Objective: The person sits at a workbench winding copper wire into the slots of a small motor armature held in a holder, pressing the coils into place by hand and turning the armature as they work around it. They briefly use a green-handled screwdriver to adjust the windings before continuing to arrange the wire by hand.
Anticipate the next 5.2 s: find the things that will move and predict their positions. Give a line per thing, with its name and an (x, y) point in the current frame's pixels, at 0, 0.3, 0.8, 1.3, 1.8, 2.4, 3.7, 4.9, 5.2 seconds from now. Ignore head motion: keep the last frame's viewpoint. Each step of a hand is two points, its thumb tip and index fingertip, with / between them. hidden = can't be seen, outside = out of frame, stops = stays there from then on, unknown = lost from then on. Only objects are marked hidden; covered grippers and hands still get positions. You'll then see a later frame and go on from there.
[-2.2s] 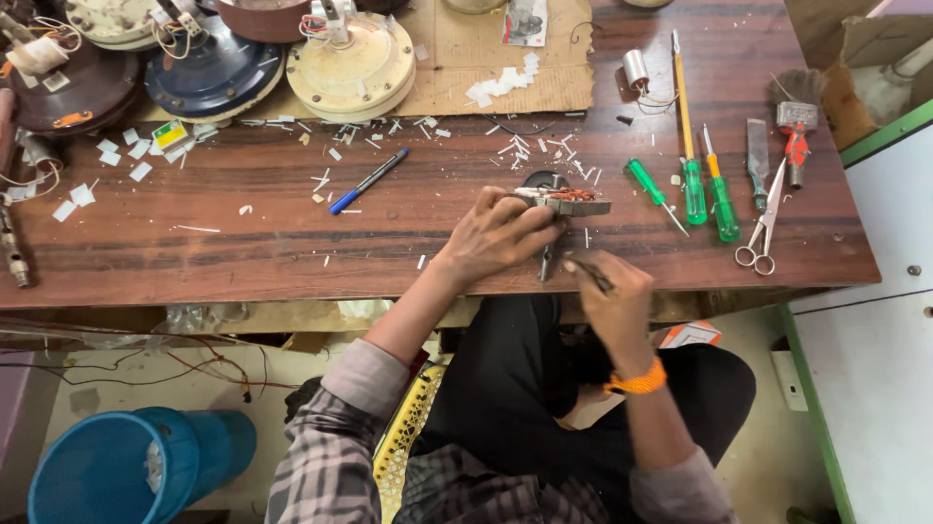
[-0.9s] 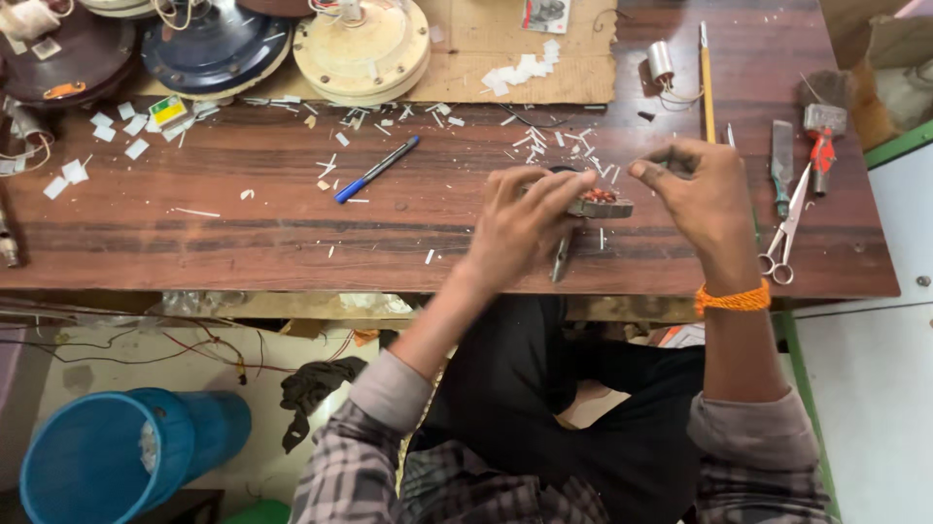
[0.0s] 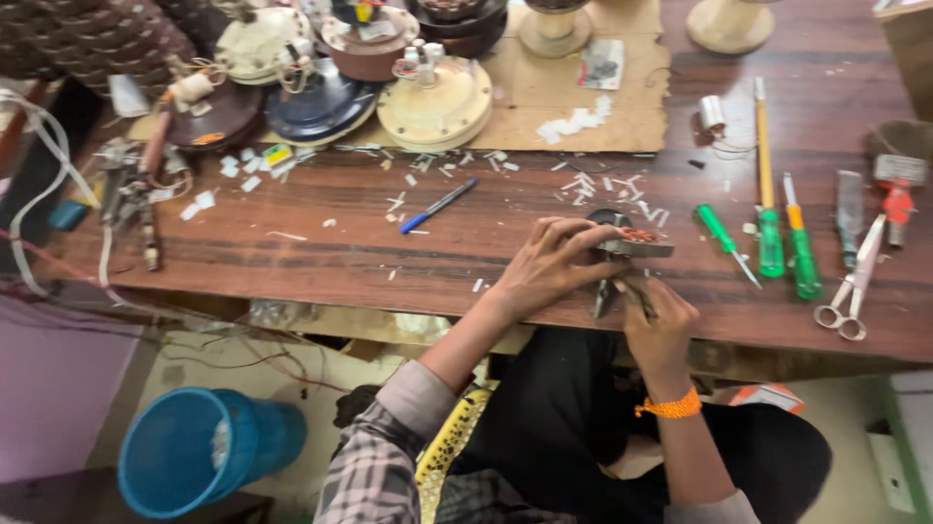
motor armature with copper windings: (630, 245) (623, 243) (604, 243) (631, 248) (619, 251) (621, 248) (639, 250) (623, 243) (627, 241)
thin dark wire-winding tool: (639, 297) (658, 329) (649, 249) (699, 224) (675, 269) (657, 330) (729, 239) (679, 339) (653, 293)
left hand: (591, 271)/(634, 261) (593, 282)/(616, 269) (609, 280)/(603, 275) (621, 264)/(618, 262) (608, 270)/(617, 207) (593, 282)/(612, 272) (624, 269)/(647, 220) (596, 280)/(614, 269) (618, 274)/(609, 270)
right hand: (625, 277)/(628, 273) (640, 312)/(639, 298) (623, 241)/(631, 231) (668, 226)/(675, 220) (642, 267)/(651, 259) (633, 311)/(637, 301) (691, 236)/(694, 235) (653, 325)/(661, 316) (629, 288)/(635, 274)

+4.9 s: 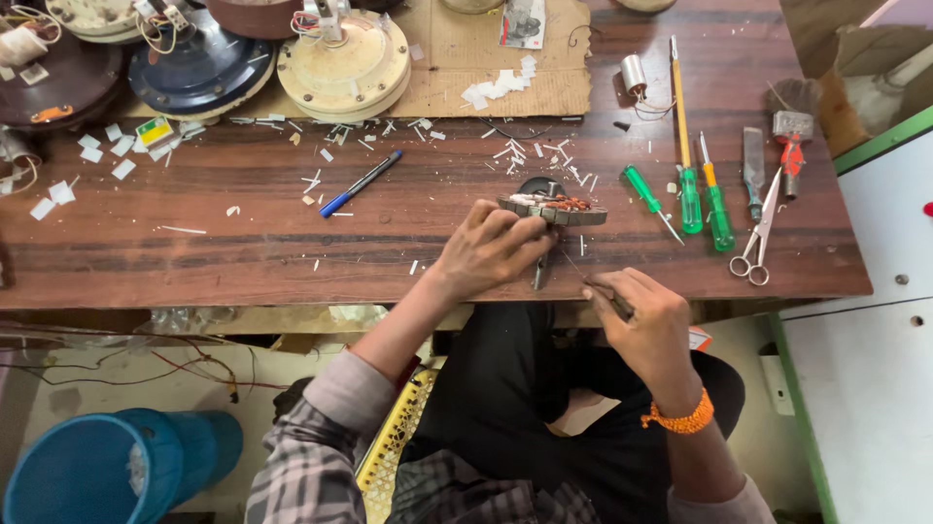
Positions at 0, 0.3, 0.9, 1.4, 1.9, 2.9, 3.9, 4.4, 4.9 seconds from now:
motor armature with copper windings: (555, 210) (559, 207) (570, 209) (573, 217) (574, 213) (567, 204) (573, 220) (557, 212) (553, 199)
thin dark wire-winding tool: (612, 298) (587, 258) (635, 167) (632, 242) (585, 281) (611, 165) (589, 274) (562, 320) (683, 254)
left hand: (531, 249)/(548, 236) (553, 241)/(544, 237) (559, 223)/(550, 213) (563, 237)/(568, 177) (534, 246)/(565, 238) (558, 229)/(545, 236) (556, 235)/(566, 201) (529, 225)/(550, 165) (531, 235)/(566, 140)
right hand: (588, 288)/(594, 278) (565, 254)/(569, 240) (603, 175)/(610, 166) (595, 243)/(604, 235) (570, 265)/(572, 262) (581, 168)/(590, 162) (567, 262)/(568, 251) (558, 300)/(554, 292) (666, 238)/(665, 224)

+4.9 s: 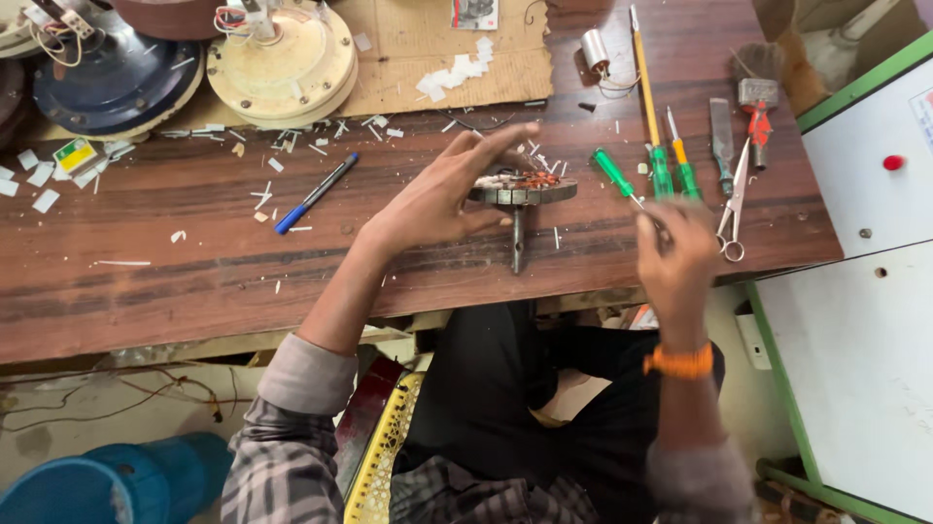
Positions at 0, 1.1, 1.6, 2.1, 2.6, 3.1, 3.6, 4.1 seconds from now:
motor armature with copper windings: (523, 188) (563, 210) (565, 211) (564, 212) (563, 208) (560, 206) stops
small green-handled screwdriver: (618, 178) (633, 266) (625, 267) (612, 286) (580, 292) (619, 256) (634, 262) (620, 256)
left hand: (504, 226)/(531, 125) (536, 237)/(552, 196) (552, 244)/(560, 193) (541, 239)/(556, 197) (541, 231)/(552, 196) stops
right hand: (640, 216)/(638, 202) (598, 255)/(622, 249) (593, 256)/(613, 236) (573, 269)/(601, 263) (557, 264)/(576, 265) (585, 244)/(598, 236) (595, 251)/(614, 245) (585, 243)/(605, 233)

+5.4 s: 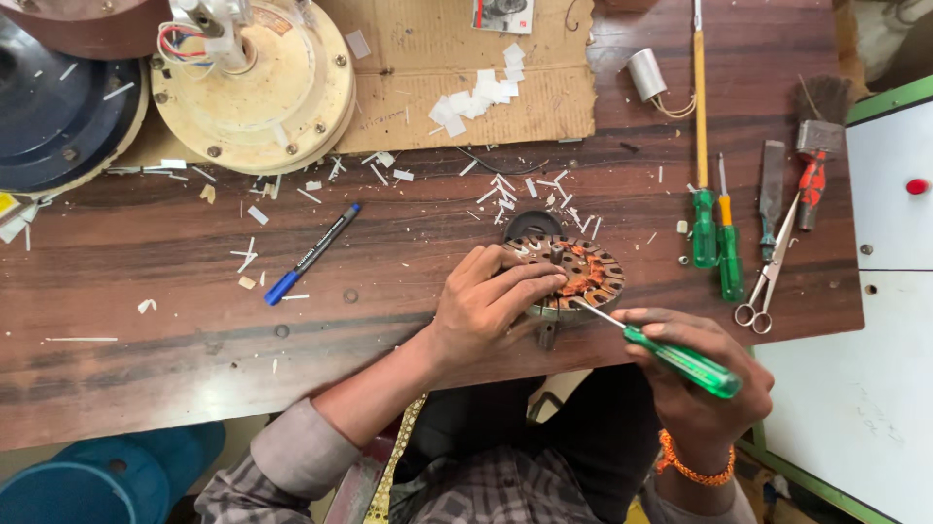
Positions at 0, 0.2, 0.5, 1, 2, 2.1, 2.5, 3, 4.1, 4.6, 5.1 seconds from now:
motor armature with copper windings: (571, 274) (573, 274) (575, 276) (586, 275) (585, 274) (579, 273) (559, 258) (552, 267) stops
small green-handled screwdriver: (663, 351) (648, 355) (649, 339) (622, 356) (667, 316) (665, 317) (637, 273) (639, 233) stops
thin dark wire-winding tool: hidden hidden hidden hidden hidden hidden hidden (649, 250) (619, 245) (587, 291) (534, 275)
left hand: (540, 321)/(561, 273) (547, 316)/(575, 273) (545, 316)/(574, 279) (556, 319)/(588, 271) (564, 310)/(579, 271) (553, 307)/(573, 268) (494, 268)/(536, 253) (495, 268)/(470, 170) (374, 134)/(402, 143) (370, 176)/(399, 178) (478, 272)/(517, 240)
right hand: (629, 335)/(654, 319) (609, 337)/(634, 321) (616, 323)/(639, 302) (606, 326)/(626, 316) (652, 304)/(671, 292) (657, 302)/(671, 289) (611, 263)/(626, 256) (636, 216)/(643, 211) (611, 208)/(615, 200) (568, 269)/(569, 262) (511, 256)/(524, 246)

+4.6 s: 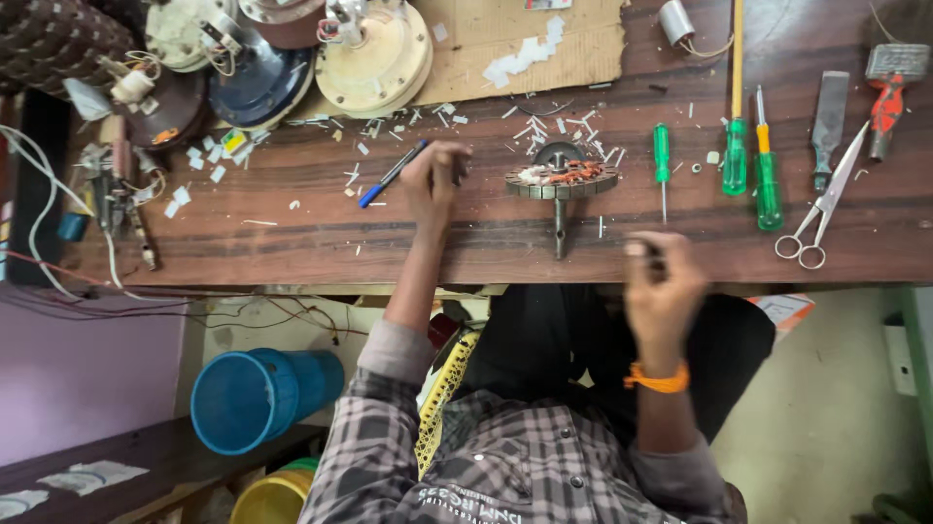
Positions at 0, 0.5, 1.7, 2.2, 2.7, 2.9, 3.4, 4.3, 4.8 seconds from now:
thin dark wire-winding tool: (655, 262) (598, 241) (636, 146) (678, 162) (647, 235) (645, 237) (602, 245) (617, 193) (633, 145)
left hand: (447, 132)/(476, 143) (549, 240)/(582, 208) (593, 206)/(590, 214) (588, 212)/(585, 154) (584, 221)/(582, 182) (587, 220)/(584, 183) (571, 227)/(589, 200) (579, 212)/(567, 211) (599, 211)/(594, 220)
right hand: (634, 238)/(636, 232) (575, 222)/(589, 212) (603, 148)/(608, 140) (640, 167)/(647, 165) (617, 225)/(613, 209) (619, 229)/(616, 215) (607, 244)/(594, 224) (592, 184)/(595, 173) (599, 160)/(600, 147)

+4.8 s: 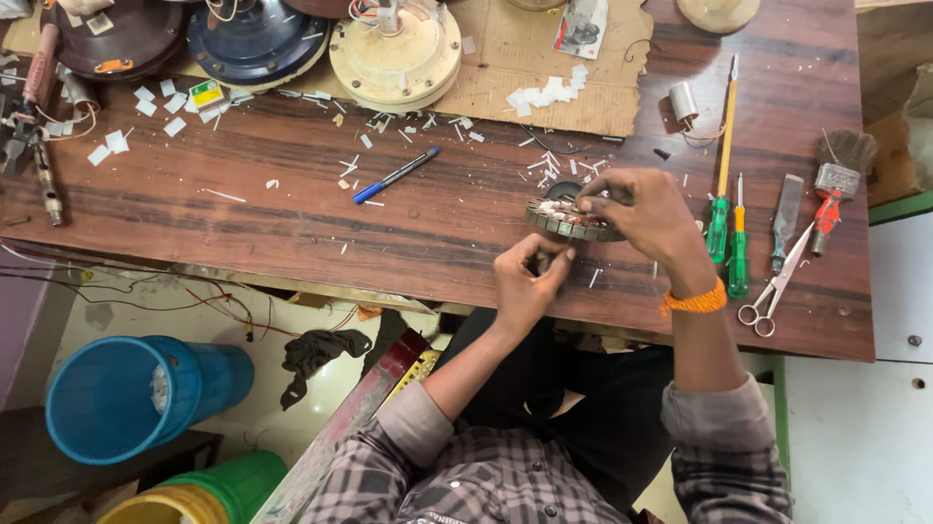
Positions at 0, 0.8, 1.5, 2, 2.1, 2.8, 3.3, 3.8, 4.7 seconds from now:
motor armature with copper windings: (571, 220) (571, 233) (579, 238) (582, 240) (581, 239) (562, 229) (559, 219) (574, 223) (579, 238)
thin dark wire-winding tool: (614, 195) (630, 256) (618, 293) (582, 298) (576, 296) (602, 327) (604, 225) (638, 190) (612, 286)
left hand: (570, 249)/(563, 256) (556, 252)/(556, 182) (558, 261)/(577, 201) (555, 256)/(581, 209) (554, 255)/(580, 212) (538, 276)/(558, 261) (563, 260)/(562, 260) (564, 244)/(561, 247) (556, 261)/(573, 187)
right hand: (581, 202)/(583, 190) (599, 255)/(598, 246) (603, 282)/(598, 260) (584, 297)/(578, 270) (579, 295)/(572, 268) (585, 314)/(589, 299) (575, 216)/(579, 207) (607, 186)/(617, 178) (583, 278)/(586, 263)

